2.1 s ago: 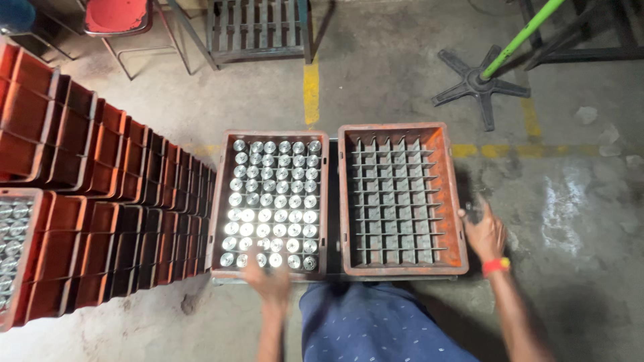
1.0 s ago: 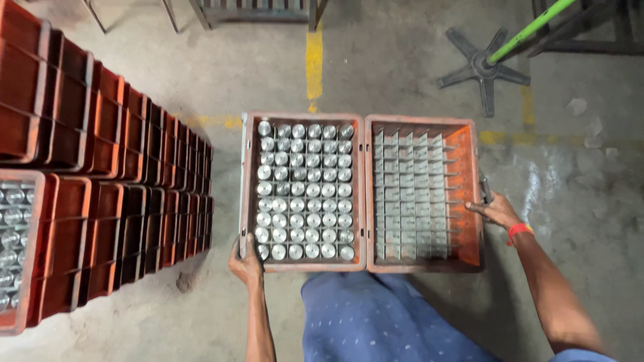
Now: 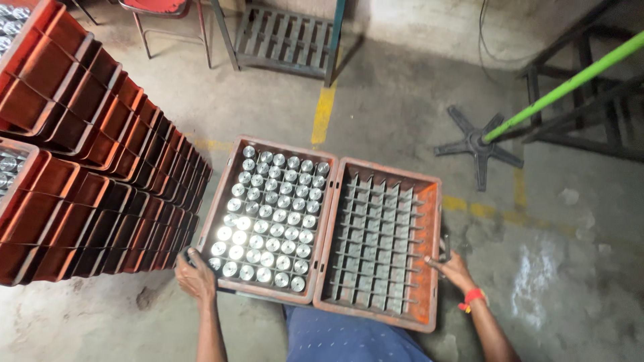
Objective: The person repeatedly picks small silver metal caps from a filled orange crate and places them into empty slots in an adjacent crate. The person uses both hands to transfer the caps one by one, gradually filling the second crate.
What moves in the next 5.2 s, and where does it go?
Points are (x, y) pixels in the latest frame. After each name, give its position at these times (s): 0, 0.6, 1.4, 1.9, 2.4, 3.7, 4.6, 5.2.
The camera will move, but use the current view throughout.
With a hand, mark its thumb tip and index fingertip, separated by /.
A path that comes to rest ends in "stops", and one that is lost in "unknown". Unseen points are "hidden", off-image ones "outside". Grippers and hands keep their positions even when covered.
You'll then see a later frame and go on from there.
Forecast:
metal gauge tool with rod handle: (445, 250) (438, 247) (437, 246) (433, 247) (456, 289) (381, 286) (408, 308) (387, 318)
silver metal cap: (298, 285) (298, 285) (298, 285) (298, 285) (298, 285) (353, 301) (330, 292) (330, 292)
left hand: (191, 246)/(181, 249) outside/(440, 338) unknown
right hand: (422, 257)/(435, 235) (416, 255)/(429, 233) (412, 253)/(424, 229) (406, 250)/(420, 228) (456, 271)/(445, 270) (361, 274)/(364, 264) (402, 291)/(396, 290) (370, 303)/(363, 301)

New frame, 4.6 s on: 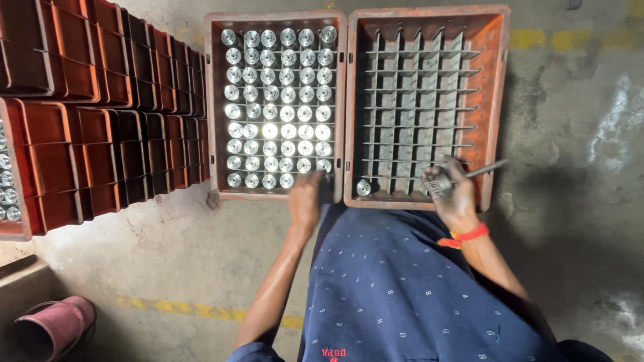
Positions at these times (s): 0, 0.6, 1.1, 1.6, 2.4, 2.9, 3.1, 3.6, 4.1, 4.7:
metal gauge tool with rod handle: (458, 178) (435, 189) (418, 162) (427, 160) (433, 175) (426, 172) (420, 158) (417, 161) (438, 168) (435, 176)
silver metal cap: (324, 166) (314, 168) (386, 190) (382, 193) (379, 187) stops
silver metal cap: (323, 149) (323, 149) (323, 149) (323, 149) (323, 149) (320, 152) (371, 174) (403, 194) (398, 188) (397, 187)
left hand: (322, 187)/(324, 174) (317, 180)/(308, 156) (389, 194)/(379, 180) (384, 202)/(371, 183) (324, 160)/(316, 142) (343, 153)/(333, 149) (377, 175)/(368, 163) (403, 204)/(392, 187) (356, 199)/(371, 182) (327, 143)/(314, 125)
right hand: (451, 161)/(445, 161) (416, 178)/(409, 177) (397, 154)/(397, 146) (407, 154)/(405, 149) (415, 167)/(414, 162) (406, 168)/(404, 159) (399, 152)/(398, 143) (396, 159)/(394, 154) (421, 158)/(419, 153) (417, 169)/(416, 163)

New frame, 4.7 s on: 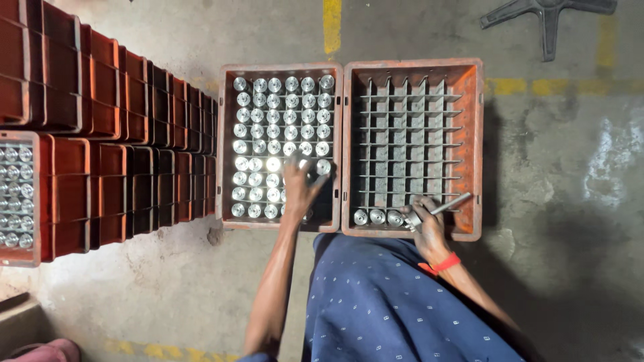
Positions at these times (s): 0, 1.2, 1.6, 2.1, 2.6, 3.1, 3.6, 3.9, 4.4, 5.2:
metal gauge tool with rod handle: (434, 211) (419, 197) (447, 200) (444, 205) (434, 205) (437, 203) (449, 206) (478, 196) (472, 217) (454, 220)
silver metal cap: (323, 167) (407, 224) (412, 218) stops
silver metal cap: (322, 149) (322, 149) (322, 149) (322, 149) (325, 174) (417, 229) (432, 238) (412, 222) (431, 220) (431, 220)
silver metal cap: (323, 132) (323, 132) (323, 132) (323, 132) (323, 132) (323, 132) (323, 132) (323, 132) (323, 132) (328, 156)
left hand: (328, 179)/(315, 162) (406, 238)/(394, 222) (376, 236)/(390, 221) (334, 151)/(319, 137) (349, 176)/(342, 178) (420, 241)/(413, 228) (433, 247)/(417, 231) (397, 233)/(402, 214) (328, 168)/(320, 153) (359, 165)/(351, 163)
right hand: (416, 204)/(414, 199) (400, 196)/(397, 189) (429, 191)/(430, 185) (427, 196)/(426, 189) (414, 201)/(413, 193) (413, 195)/(411, 190) (430, 202)/(426, 196) (457, 189)/(455, 183) (454, 206)/(453, 199) (435, 210)/(435, 204)

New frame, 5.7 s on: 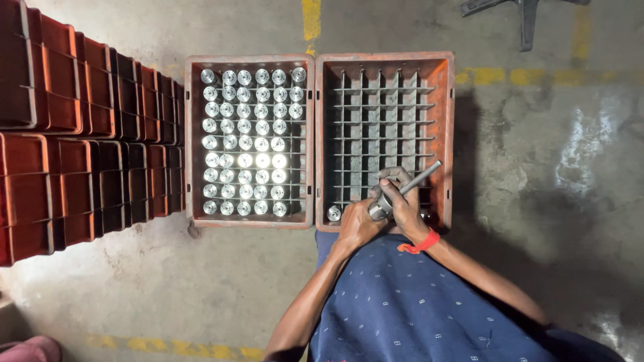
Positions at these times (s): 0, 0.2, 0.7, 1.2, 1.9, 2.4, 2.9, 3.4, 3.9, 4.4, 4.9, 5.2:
metal gauge tool with rod handle: (404, 189) (403, 190) (435, 197) (442, 212) (438, 213) (415, 189) (412, 186) (454, 187) (458, 220) (446, 226) (406, 182) (396, 189)
silver metal cap: (378, 210) (385, 211) (330, 196) stops
silver metal cap: (296, 111) (296, 111) (296, 111) (296, 111) (305, 109) (347, 177) (392, 214) (406, 213) (425, 213) stops
silver metal cap: (296, 95) (296, 95) (296, 95) (296, 95) (296, 95) (296, 95) (296, 95) (296, 95) (296, 95) (287, 96) (367, 204) (380, 212)
left hand: (385, 220)/(381, 207) (391, 227)/(384, 211) (321, 210)/(327, 191) (323, 190)/(322, 183) (315, 118)/(302, 98) (359, 179)/(349, 171) (398, 225)/(390, 209) (394, 227)/(400, 207) (305, 141)/(295, 129) (303, 104)/(285, 86) (373, 207)/(361, 188) (385, 222)/(374, 203)
right hand: (382, 180)/(381, 175) (381, 186)/(378, 182) (416, 199)/(413, 195) (427, 221)/(428, 210) (426, 205)/(422, 201) (398, 181)/(398, 173) (390, 182)/(389, 175) (436, 176)/(435, 169) (443, 205)/(443, 197) (431, 211)/(430, 204) (385, 178)/(386, 169) (373, 186)/(370, 179)

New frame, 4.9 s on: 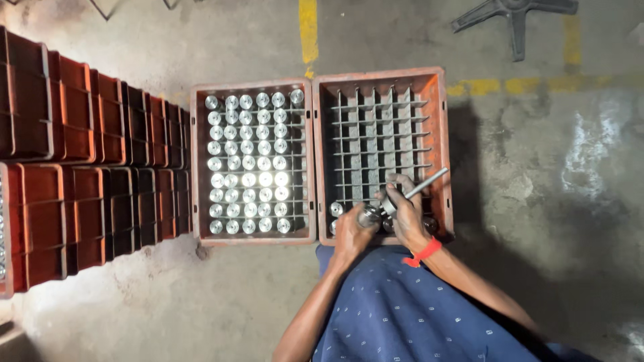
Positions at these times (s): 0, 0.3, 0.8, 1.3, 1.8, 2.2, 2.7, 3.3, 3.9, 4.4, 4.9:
metal gauge tool with rod handle: (409, 194) (400, 202) (439, 192) (440, 211) (414, 206) (399, 201) (413, 192) (436, 212) (414, 216) (409, 197) (414, 199)
silver metal cap: (368, 217) (382, 225) (351, 209) stops
silver metal cap: (281, 209) (281, 209) (281, 209) (287, 209) (303, 209) (379, 225) (377, 224) (371, 206) stops
silver metal cap: (284, 225) (284, 225) (284, 225) (284, 225) (284, 225) (284, 225) (284, 225) (284, 225) (271, 216) (384, 226) (399, 226)
left hand: (377, 221)/(365, 202) (390, 235)/(378, 216) (345, 235)/(349, 211) (301, 215)/(285, 203) (323, 200)/(320, 198) (383, 234)/(374, 213) (379, 233)/(364, 218) (298, 232)/(287, 219) (274, 219)/(272, 208) (389, 236)/(384, 221) (399, 239)/(389, 221)
right hand: (388, 191)/(388, 182) (376, 199)/(373, 193) (420, 186)/(419, 181) (423, 202)/(422, 198) (396, 202)/(394, 196) (380, 194)/(379, 188) (395, 188)/(393, 181) (430, 193)/(421, 198) (397, 210)/(389, 208) (388, 188)/(386, 183) (397, 195)/(394, 189)

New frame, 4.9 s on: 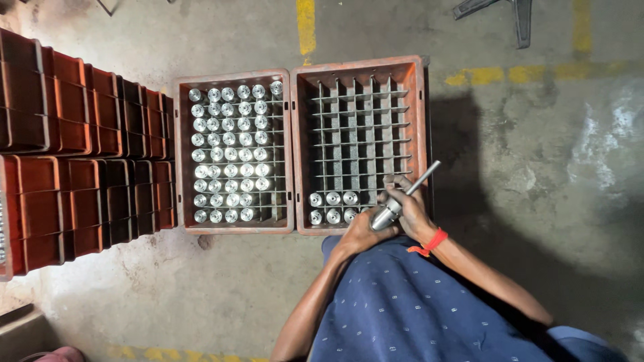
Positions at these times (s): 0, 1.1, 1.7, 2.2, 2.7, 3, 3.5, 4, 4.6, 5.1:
metal gauge tool with rod handle: (409, 191) (419, 209) (395, 193) (411, 190) (453, 190) (454, 199) (418, 200) (400, 199) (458, 184) (448, 206)
silver metal cap: (383, 217) (369, 197) stops
silver metal cap: (263, 184) (255, 193) (361, 216) (388, 215) (390, 196) stops
silver metal cap: (263, 170) (263, 170) (263, 170) (263, 170) (263, 170) (263, 170) (283, 180) (379, 216) (406, 201) (422, 192)
left hand: (393, 231)/(384, 213) (282, 196)/(265, 186) (375, 228)/(368, 209) (399, 229)/(391, 213) (365, 220)/(371, 204) (292, 182)/(278, 166) (308, 178)/(303, 176) (386, 229)/(380, 210) (395, 218)/(399, 204) (287, 154)/(269, 144)
right hand: (392, 187)/(389, 181) (405, 199)/(395, 203) (376, 186)/(377, 180) (392, 188)/(389, 181) (435, 182)/(435, 176) (436, 189)/(435, 184) (399, 196)/(396, 190) (380, 191)/(378, 187) (440, 175)/(439, 168) (431, 196)/(431, 192)

